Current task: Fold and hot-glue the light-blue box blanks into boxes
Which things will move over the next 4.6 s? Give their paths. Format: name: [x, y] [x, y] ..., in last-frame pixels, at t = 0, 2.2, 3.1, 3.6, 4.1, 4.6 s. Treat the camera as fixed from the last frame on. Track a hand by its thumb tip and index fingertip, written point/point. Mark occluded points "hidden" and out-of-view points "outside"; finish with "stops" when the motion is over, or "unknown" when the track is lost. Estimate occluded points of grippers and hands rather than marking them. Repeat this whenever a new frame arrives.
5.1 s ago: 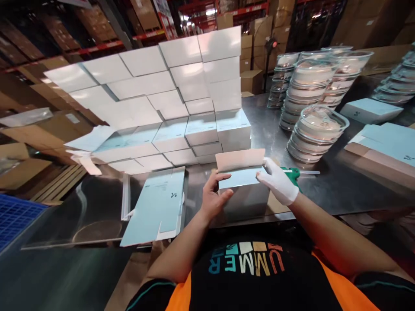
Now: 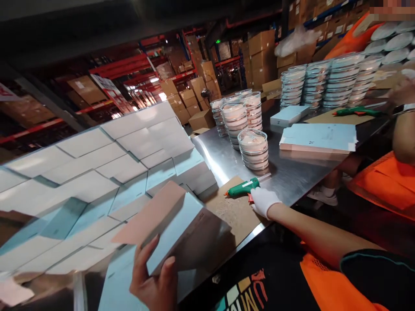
green hot glue gun: [245, 188] hidden hidden [252, 197] stops
light-blue cardboard box: hidden [203, 231] [205, 233] [207, 221] [191, 204] [229, 210]
lidded glass food container: [252, 143] [252, 143] [252, 143] [252, 143] [250, 121] hidden

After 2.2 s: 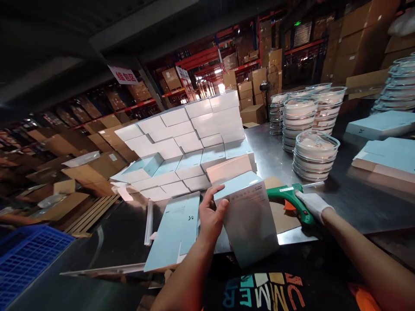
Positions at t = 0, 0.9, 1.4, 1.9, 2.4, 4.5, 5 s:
green hot glue gun: hidden hidden [326, 201] [326, 201] [326, 201] [270, 206] [293, 188]
light-blue cardboard box: [246, 214] [245, 209] [259, 206] [237, 188] [276, 205] [251, 206] [250, 204]
lidded glass food container: [316, 147] [316, 147] [316, 147] [323, 125] hidden hidden hidden
left hand: [226, 197]/[223, 187] [241, 208]/[241, 199] [236, 205]/[228, 176] [224, 209]/[206, 193] [257, 233]/[244, 212] [252, 211]/[242, 199] [241, 207]/[234, 196]

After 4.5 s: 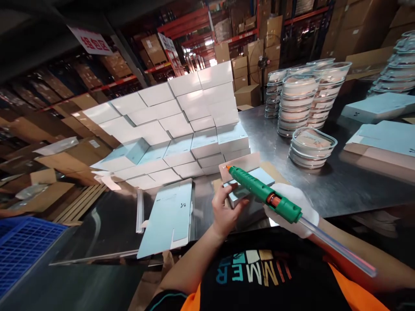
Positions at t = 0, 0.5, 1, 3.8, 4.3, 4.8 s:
green hot glue gun: [266, 194] [289, 174] [287, 181] stops
light-blue cardboard box: [246, 197] [246, 192] [238, 188] [145, 146] stops
light-blue cardboard box: [167, 219] [167, 219] [167, 219] [169, 210] [175, 204] [238, 183]
left hand: [247, 198]/[237, 186] [235, 194]/[228, 183] [231, 196]/[227, 185] [167, 189]/[156, 192] [162, 190]/[162, 194] [233, 194]/[206, 172]
right hand: [267, 201]/[266, 202] [286, 174]/[277, 179] [253, 174]/[249, 167] [244, 194]/[242, 196] [236, 198]/[234, 188] [275, 198]/[248, 166]

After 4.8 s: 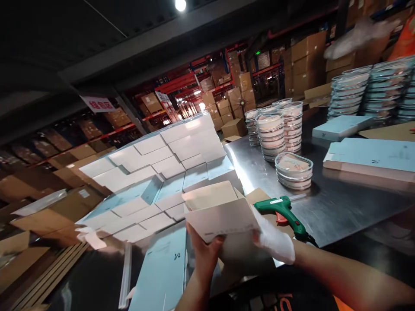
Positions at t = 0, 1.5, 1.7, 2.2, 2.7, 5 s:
green hot glue gun: [280, 209] hidden [263, 226] [274, 195] [274, 210] [278, 215]
light-blue cardboard box: [222, 223] [224, 235] [225, 238] [225, 234] [231, 240] [280, 171]
left hand: [223, 234]/[196, 212] [217, 224]/[210, 213] [225, 228]/[215, 215] [222, 230]/[213, 216] [211, 225]/[212, 212] [264, 194]/[268, 187]

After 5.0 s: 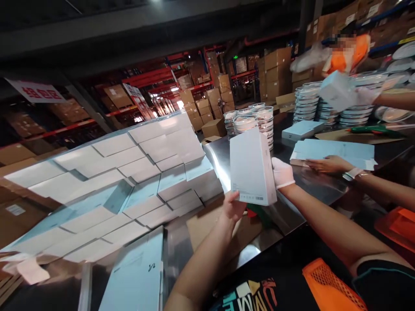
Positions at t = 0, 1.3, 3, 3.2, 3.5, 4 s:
green hot glue gun: [258, 212] [258, 212] hidden [249, 196] [251, 197] [249, 201]
light-blue cardboard box: [252, 168] [204, 237] [215, 227] [214, 225] [210, 228] [211, 227]
left hand: [240, 189]/[244, 183] [195, 245]/[190, 236] [212, 231]/[201, 220] [208, 230]/[198, 220] [195, 232]/[189, 220] [199, 233]/[195, 221]

